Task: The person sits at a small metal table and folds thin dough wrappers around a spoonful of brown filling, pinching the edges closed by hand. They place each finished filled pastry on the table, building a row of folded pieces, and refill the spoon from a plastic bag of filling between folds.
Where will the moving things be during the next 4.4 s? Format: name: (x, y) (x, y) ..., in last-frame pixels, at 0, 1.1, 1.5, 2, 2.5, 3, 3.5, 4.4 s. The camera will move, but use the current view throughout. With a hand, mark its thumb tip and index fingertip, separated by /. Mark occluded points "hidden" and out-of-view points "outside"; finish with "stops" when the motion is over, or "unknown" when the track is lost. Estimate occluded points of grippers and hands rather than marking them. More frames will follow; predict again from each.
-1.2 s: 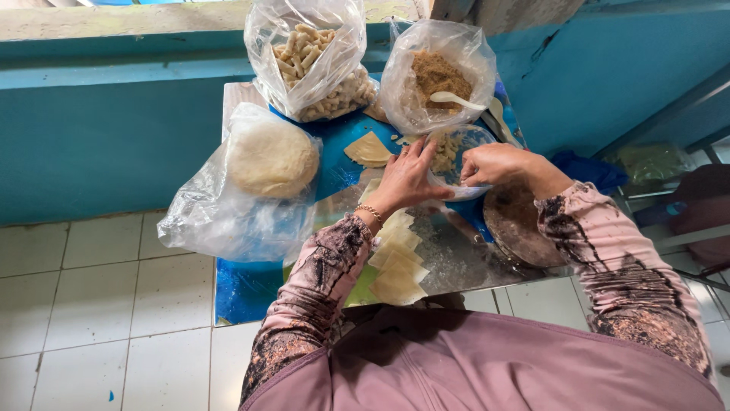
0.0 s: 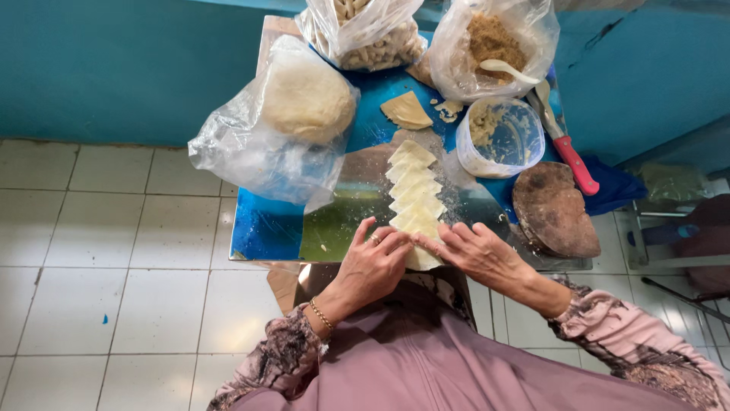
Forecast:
left hand: (402, 258)/(410, 244) (393, 192)/(403, 167) (392, 177)/(403, 165) (405, 210)/(409, 203) (399, 246)/(404, 235) (402, 247)/(406, 239) (401, 247)/(404, 240) (389, 252)/(396, 244)
right hand: (450, 246)/(415, 230) (434, 159)/(405, 140) (438, 140)/(426, 126) (449, 203)/(423, 187) (452, 235)/(415, 222) (451, 192)/(418, 178) (439, 144)/(408, 129) (501, 75)/(504, 63)

